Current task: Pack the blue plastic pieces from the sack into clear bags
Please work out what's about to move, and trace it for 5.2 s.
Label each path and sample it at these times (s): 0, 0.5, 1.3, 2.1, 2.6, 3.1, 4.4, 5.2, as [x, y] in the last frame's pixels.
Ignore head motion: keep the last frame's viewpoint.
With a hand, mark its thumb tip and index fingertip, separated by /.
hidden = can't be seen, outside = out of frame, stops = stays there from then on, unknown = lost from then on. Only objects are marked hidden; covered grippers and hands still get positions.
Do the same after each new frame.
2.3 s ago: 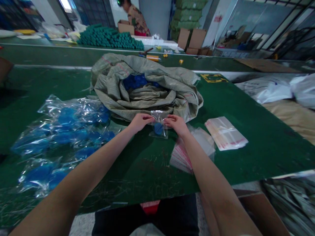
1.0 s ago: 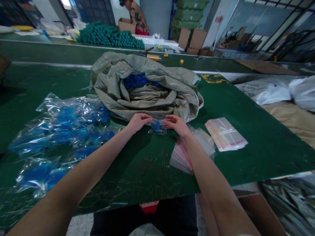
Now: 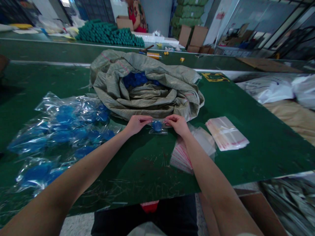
clear bag containing a blue plastic piece: [158, 127] [158, 127] [157, 127] [158, 128] [159, 127] [158, 127] [151, 129] hidden
left hand: [151, 122]/[153, 119] [151, 122]/[152, 120] [149, 124]/[152, 125] [155, 130]/[153, 124] [155, 130]/[153, 124] [155, 131]/[156, 123] [152, 133]/[149, 130] [133, 96]/[133, 98]
right hand: [165, 120]/[165, 119] [166, 121]/[168, 120] [167, 123]/[166, 122] [167, 122]/[167, 122] [167, 122]/[166, 119] [163, 131]/[162, 120] [156, 128]/[156, 121] [156, 104]/[155, 104]

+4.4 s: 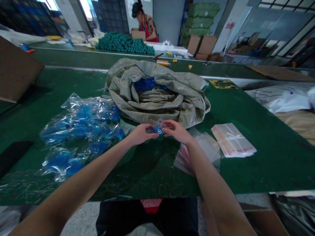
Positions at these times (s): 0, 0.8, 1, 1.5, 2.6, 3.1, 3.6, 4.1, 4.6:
clear self-seal plastic bag: [201, 151] [201, 151] [201, 151] [201, 151] [200, 144] [171, 117] [169, 116] [166, 116] [164, 115]
left hand: [158, 134]/[155, 131] [143, 100]/[142, 101] [146, 90]/[144, 88] unknown
right hand: [163, 130]/[163, 123] [163, 108]/[162, 107] [161, 104]/[159, 100] [171, 102]/[169, 100] [209, 132]/[202, 131] [178, 112]/[173, 113] [177, 113]/[171, 115] [167, 119]/[168, 119] [165, 120]/[166, 121]

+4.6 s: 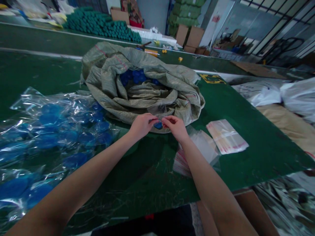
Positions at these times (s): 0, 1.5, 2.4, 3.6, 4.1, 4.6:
clear self-seal plastic bag: [160, 115] [157, 100] [159, 103] [161, 100] [160, 102] [162, 106]
left hand: [158, 121]/[159, 121] [158, 100]/[157, 101] [157, 101]/[155, 99] [157, 100]/[155, 103] [155, 101]/[154, 102] [156, 106]/[156, 106]
right hand: [161, 120]/[163, 121] [157, 102]/[158, 100] [162, 100]/[161, 101] [163, 99]/[163, 101] [161, 101]/[163, 98] [164, 103]/[165, 103]

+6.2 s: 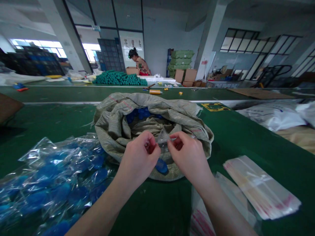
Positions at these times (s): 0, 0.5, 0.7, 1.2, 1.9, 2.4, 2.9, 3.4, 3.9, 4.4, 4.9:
round blue plastic piece: [161, 167] [161, 167] [161, 165] [172, 150] [166, 149] [165, 148] [163, 150] [163, 149] [165, 148] [161, 153] [157, 158]
clear self-seal plastic bag: [163, 142] [157, 147] [154, 144] [161, 149] [161, 152] [160, 152] [158, 153] [158, 154] [161, 154] [160, 155] [158, 155]
left hand: [157, 147]/[154, 149] [150, 143]/[150, 143] [148, 142]/[148, 142] [158, 147]/[155, 148] [159, 147]/[158, 148] [158, 142]/[157, 147] [157, 140]/[156, 146] [158, 140]/[156, 146] [159, 145]/[157, 149] [160, 143]/[158, 151] [158, 147]/[153, 154]
right hand: [170, 142]/[169, 140] [160, 145]/[164, 148] [158, 167]/[163, 164] [169, 150]/[169, 144] [161, 153]/[169, 142] [161, 151]/[169, 144] [158, 155]/[164, 145] [160, 153]/[164, 146] [162, 151]/[167, 144] [165, 150]/[163, 147] [165, 145]/[163, 141]

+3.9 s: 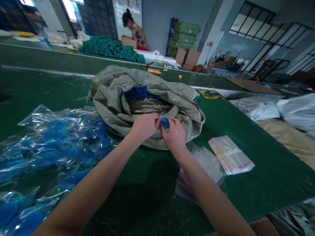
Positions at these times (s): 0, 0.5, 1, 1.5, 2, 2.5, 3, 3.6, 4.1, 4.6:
round blue plastic piece: [164, 123] [161, 126] [157, 129] [164, 120] [153, 127] [155, 128] [156, 127] [156, 136] [160, 138] [161, 137]
clear self-seal plastic bag: [160, 127] [160, 128] [159, 127] [164, 120] [155, 123] [157, 124] [158, 123] [158, 131] [162, 134] [162, 133]
left hand: [160, 119]/[157, 124] [160, 118]/[158, 125] [159, 120]/[154, 126] [158, 120]/[156, 125] [149, 114]/[148, 117] [156, 122]/[153, 122] [153, 122]/[154, 124] [152, 129]/[150, 129] [168, 122]/[168, 122] [169, 121]/[168, 123]
right hand: [161, 125]/[166, 120] [164, 124]/[163, 122] [165, 119]/[163, 116] [171, 111]/[170, 111] [163, 113]/[163, 118] [165, 115]/[165, 119] [164, 120]/[164, 119] [167, 122]/[167, 124] [169, 122]/[167, 123] [170, 123]/[166, 123]

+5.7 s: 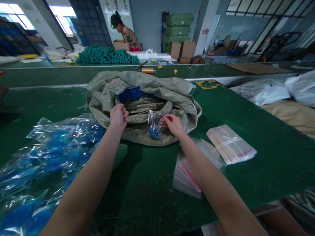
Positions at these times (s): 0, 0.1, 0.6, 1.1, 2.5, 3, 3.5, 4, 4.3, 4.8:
clear self-seal plastic bag: [156, 125] [155, 124] [154, 125] [154, 127] [154, 131] stops
left hand: [128, 106]/[125, 109] [138, 109]/[137, 110] [150, 115]/[150, 116] [153, 123]/[151, 122] [147, 127]/[148, 128] [147, 126]/[149, 127] [151, 132]/[149, 126] [150, 133]/[151, 123] [150, 134]/[150, 126] [148, 135]/[150, 129]
right hand: [163, 117]/[163, 118] [163, 117]/[163, 118] [161, 120]/[163, 118] [160, 124]/[162, 118] [162, 127]/[159, 130] [163, 127]/[158, 129] [165, 127]/[158, 128] [158, 132]/[158, 128] [162, 131]/[159, 128] [180, 107]/[181, 104]

